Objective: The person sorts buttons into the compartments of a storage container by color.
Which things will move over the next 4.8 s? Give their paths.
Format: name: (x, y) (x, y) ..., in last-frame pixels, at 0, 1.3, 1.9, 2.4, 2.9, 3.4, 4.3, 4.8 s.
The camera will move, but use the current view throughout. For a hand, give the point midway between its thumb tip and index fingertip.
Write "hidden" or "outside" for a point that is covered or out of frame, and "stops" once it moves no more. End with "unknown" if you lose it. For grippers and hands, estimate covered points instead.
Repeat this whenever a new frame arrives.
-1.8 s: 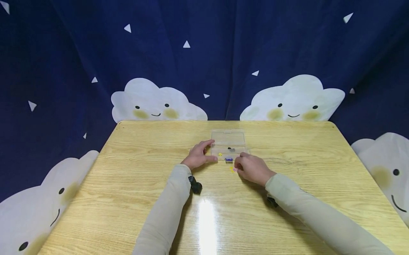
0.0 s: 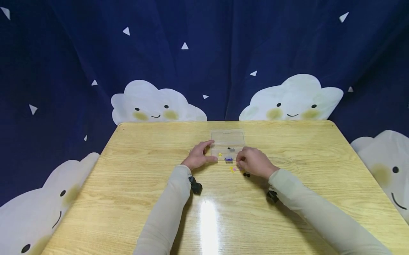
small pink button: (238, 163) (240, 145) (235, 143) (233, 144) (234, 147) (238, 151) (239, 153) hidden
right hand: (240, 162) (241, 145) (237, 143) (234, 145) (236, 147) (239, 151) (240, 150) (239, 157)

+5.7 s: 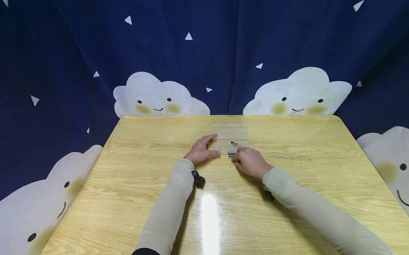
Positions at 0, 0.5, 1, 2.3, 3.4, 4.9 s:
small yellow button: (234, 162) (234, 163) (234, 164) (234, 164) (243, 150) (228, 144)
right hand: (235, 162) (237, 162) (235, 163) (236, 165) (245, 149) (229, 144)

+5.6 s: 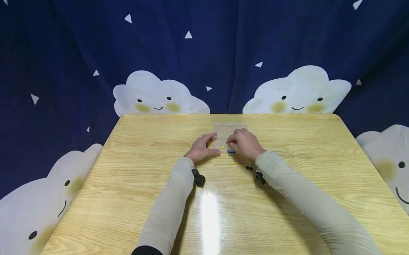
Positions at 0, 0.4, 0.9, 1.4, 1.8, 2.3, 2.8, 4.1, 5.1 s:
right hand: (229, 144) (228, 144) (228, 145) (229, 144) (236, 142) (245, 144) (249, 149) (252, 168) (254, 167)

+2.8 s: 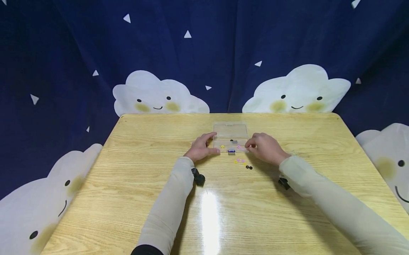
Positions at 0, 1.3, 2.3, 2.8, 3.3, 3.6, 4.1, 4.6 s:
small black button: (251, 168) (250, 167) (250, 167) (251, 162) (254, 154) (254, 149) (256, 141) (256, 136)
right hand: (248, 148) (252, 167) (253, 166) (253, 161) (257, 153) (257, 149) (259, 142) (259, 136)

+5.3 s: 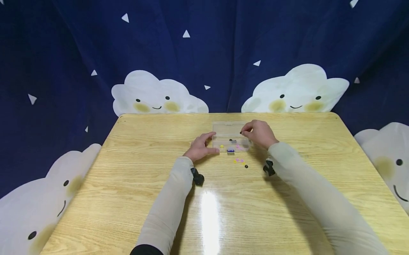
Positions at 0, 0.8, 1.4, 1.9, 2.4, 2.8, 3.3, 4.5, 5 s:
small black button: (241, 132) (223, 137) (227, 139) (229, 138) (230, 138) (231, 138) (227, 139) stops
right hand: (243, 133) (226, 137) (230, 138) (232, 138) (233, 137) (233, 136) (235, 134) (239, 149) (238, 160)

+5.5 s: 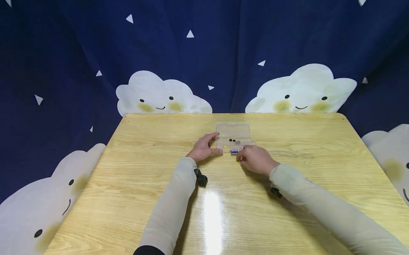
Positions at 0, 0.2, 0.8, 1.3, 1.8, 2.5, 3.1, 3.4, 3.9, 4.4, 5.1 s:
small yellow button: (239, 162) (239, 162) (238, 161) (238, 162) (238, 162) (239, 162) (242, 157) (244, 154) (248, 148) (249, 141) (243, 140)
right hand: (241, 162) (241, 162) (240, 162) (240, 162) (242, 162) (242, 161) (244, 157) (247, 152) (251, 145) (252, 140) (246, 139)

